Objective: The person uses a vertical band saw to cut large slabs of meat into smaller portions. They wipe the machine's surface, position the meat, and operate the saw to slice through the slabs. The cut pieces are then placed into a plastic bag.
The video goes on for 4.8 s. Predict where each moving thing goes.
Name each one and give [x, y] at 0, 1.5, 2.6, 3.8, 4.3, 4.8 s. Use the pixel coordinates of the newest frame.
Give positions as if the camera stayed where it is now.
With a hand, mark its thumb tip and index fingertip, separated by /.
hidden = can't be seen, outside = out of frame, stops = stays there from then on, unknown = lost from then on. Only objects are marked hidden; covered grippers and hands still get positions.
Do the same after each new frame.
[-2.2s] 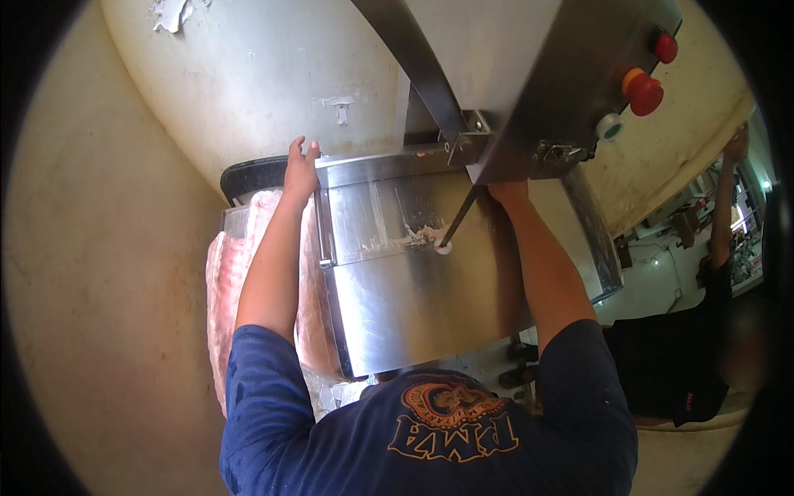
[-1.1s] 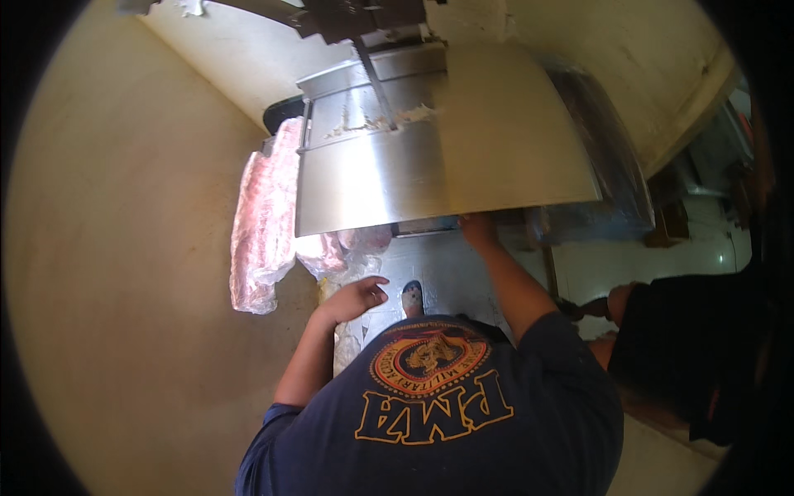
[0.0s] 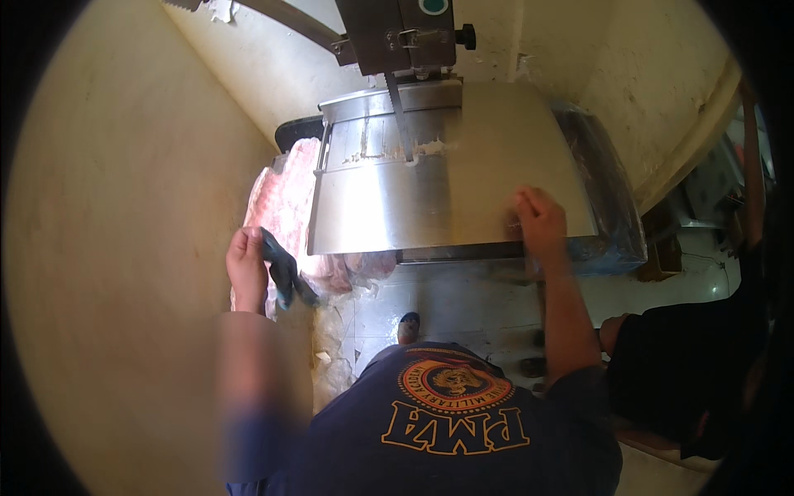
blue cleaning cloth: [284, 270] [397, 169] [367, 185] [401, 143] [366, 146] [355, 209]
left hand: [255, 229]/[266, 237] [401, 163]/[414, 165] [380, 199]/[392, 195] [412, 150]/[423, 139] [376, 148]/[382, 139] [342, 214]/[352, 202]
right hand: [517, 202]/[516, 199] [524, 208]/[526, 195] [526, 209]/[527, 198] [526, 216]/[529, 205] [525, 212]/[529, 201] [517, 212]/[520, 198]

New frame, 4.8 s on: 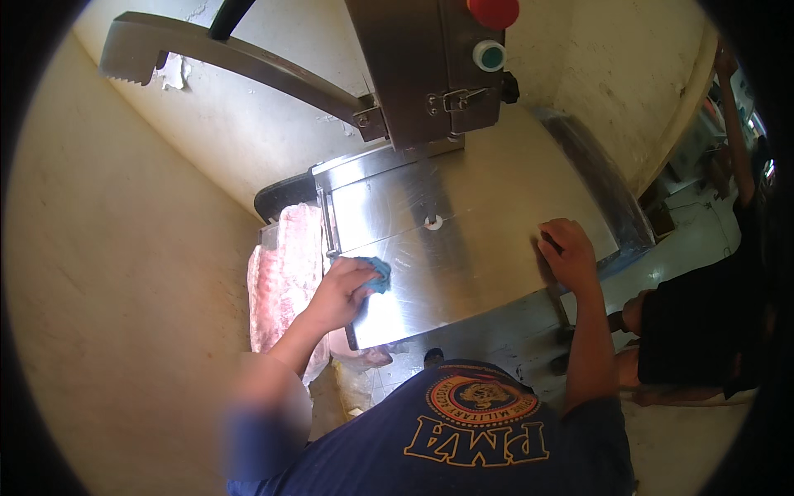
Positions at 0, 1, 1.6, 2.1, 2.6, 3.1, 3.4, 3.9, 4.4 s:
blue cleaning cloth: [375, 274] [416, 326] [492, 297] hidden hidden hidden hidden hidden hidden
long pork loin slab: [266, 298] [266, 298] [266, 298] [266, 298] [266, 298] [245, 347] [232, 346] [247, 338] [249, 345]
clear plastic wrap: [266, 298] [266, 298] [266, 298] [266, 298] [266, 298] [245, 347] [232, 346] [247, 338] [249, 345]
left hand: [370, 289]/[378, 274] [423, 341]/[435, 326] [490, 293]/[490, 282] [396, 377]/[395, 369] [287, 403]/[276, 413] [273, 398]/[262, 393] [244, 398]/[235, 394] [236, 337]/[249, 337] [252, 359]/[260, 344]
right hand: [547, 245]/[547, 229] [545, 245]/[543, 233] [499, 298]/[498, 281] [512, 323]/[509, 313] [419, 377]/[409, 368] [337, 395]/[332, 387] [284, 336]/[269, 353] [275, 355]/[271, 354] [284, 370]/[279, 359]

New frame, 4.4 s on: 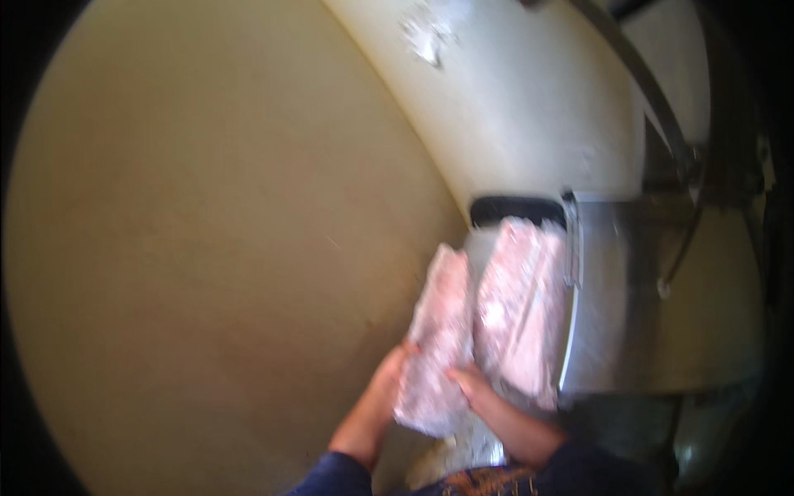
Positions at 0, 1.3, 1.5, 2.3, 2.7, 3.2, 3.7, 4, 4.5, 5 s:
long pork loin slab: [438, 337] [481, 370] [497, 352] [506, 343] [508, 340] [505, 339] [502, 345] [513, 341] [509, 346] [515, 350]
clear plastic wrap: [438, 337] [481, 370] [497, 352] [506, 343] [508, 340] [505, 339] [502, 345] [513, 341] [509, 346] [515, 350]
left hand: [418, 350]/[430, 338] [412, 450]/[432, 375] [400, 476]/[427, 401] [444, 465]/[437, 400] [442, 470]/[438, 398] [441, 467]/[438, 394] [442, 468]/[438, 395] [443, 468]/[444, 392] [443, 463]/[447, 391] [449, 459]/[456, 397]
right hand: [441, 374]/[439, 360] [490, 448]/[489, 395] [498, 420]/[502, 378] [556, 412]/[572, 386] [694, 154]/[699, 107] [646, 83]/[657, 44] [665, 231]/[681, 192] [511, 435]/[534, 401] [489, 437]/[509, 402] [492, 442]/[516, 406]

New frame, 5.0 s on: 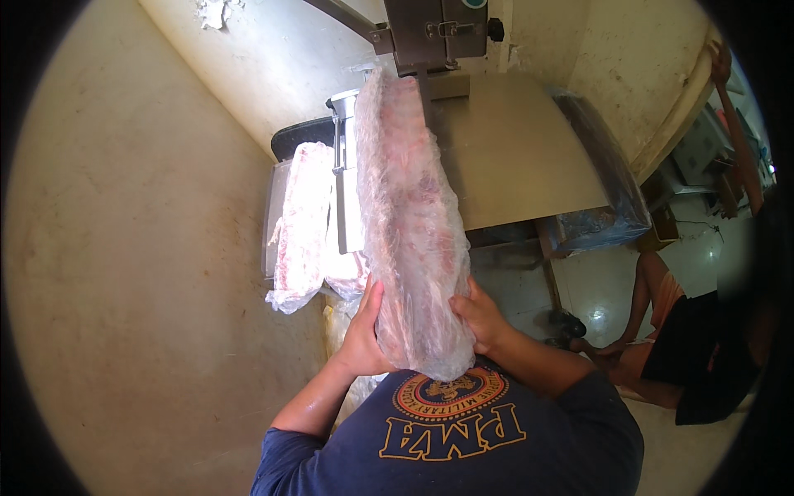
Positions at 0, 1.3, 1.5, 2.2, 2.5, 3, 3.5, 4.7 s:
long pork loin slab: [413, 221] [438, 231] [444, 230] [477, 223] [506, 237] [511, 259] [427, 248] [363, 169]
plastic-wrapped pork end piece: hidden hidden hidden hidden [449, 95] [511, 83] stops
clear plastic wrap: [413, 221] [441, 229] [446, 228] [469, 223] [495, 238] [493, 263] [414, 267] [388, 225]
left hand: [416, 347]/[386, 276] [440, 362]/[415, 275] [442, 362]/[420, 274] [463, 358]/[444, 269] [484, 352]/[473, 263] [486, 373]/[473, 305] [428, 353]/[388, 303] [359, 267]/[349, 254]
right hand: [446, 299]/[442, 266] [484, 301]/[472, 270] [490, 301]/[476, 270] [516, 298]/[498, 271] [537, 294]/[516, 269] [526, 333]/[501, 303] [450, 317]/[431, 276] [417, 261]/[418, 232]

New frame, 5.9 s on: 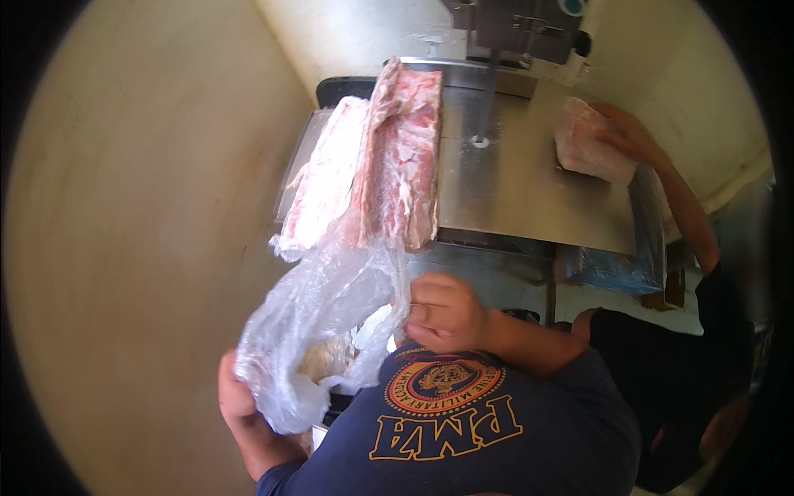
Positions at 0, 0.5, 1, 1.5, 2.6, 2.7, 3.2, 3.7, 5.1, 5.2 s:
long pork loin slab: [402, 159] [405, 153] [401, 158] [404, 153] [405, 153] [405, 151] [407, 151] [404, 149] [320, 201] [323, 200]
clear plastic wrap: [320, 322] [263, 393] hidden hidden hidden hidden hidden hidden hidden hidden
left hand: [264, 363]/[269, 348] [258, 432]/[256, 432] [358, 275]/[330, 223] [375, 247]/[365, 191] [378, 244]/[370, 189] [376, 241]/[369, 188] [380, 240]/[376, 185] [380, 238]/[375, 184] [311, 221]/[301, 193] [316, 216]/[303, 189]
right hand: [405, 326]/[400, 314] [384, 245]/[361, 225] [421, 260]/[433, 214] [414, 250]/[433, 207] [419, 253]/[433, 215] [419, 252]/[433, 215] [424, 250]/[435, 215] [425, 248]/[437, 214] [451, 140]/[454, 134] [457, 112]/[462, 105]

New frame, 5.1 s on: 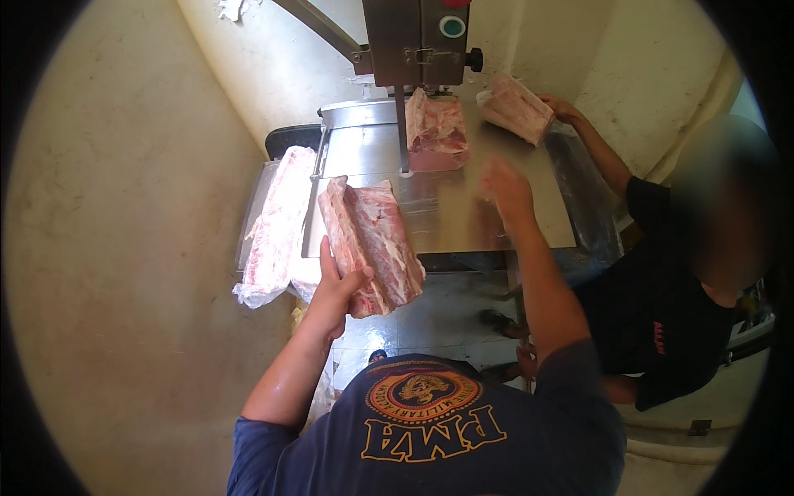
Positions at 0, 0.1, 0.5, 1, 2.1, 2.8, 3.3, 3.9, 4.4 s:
long pork loin slab: [370, 246] [373, 244] [364, 256] [319, 279] [326, 165] stops
plastic-wrapped pork end piece: [516, 109] [516, 109] [516, 109] [516, 109] [516, 109] [516, 109] [505, 249] [516, 255] [517, 259]
short pork loin chunk: [435, 130] [435, 130] [435, 134] [536, 211] [319, 271] [324, 224] stops
left hand: [367, 268]/[329, 240] [374, 262]/[331, 236] [356, 277]/[322, 242] [304, 307]/[280, 279] [270, 279]/[282, 272] [328, 281]/[320, 264] [456, 253]/[445, 242] [431, 285]/[428, 282] [422, 277]/[426, 269]
right hand: [481, 176]/[476, 170] [475, 149]/[474, 143] [460, 133]/[462, 125] [563, 221]/[560, 209] [343, 273]/[334, 264] [452, 291]/[450, 285] [482, 239]/[488, 224] [465, 266]/[468, 243] [473, 274]/[465, 262]

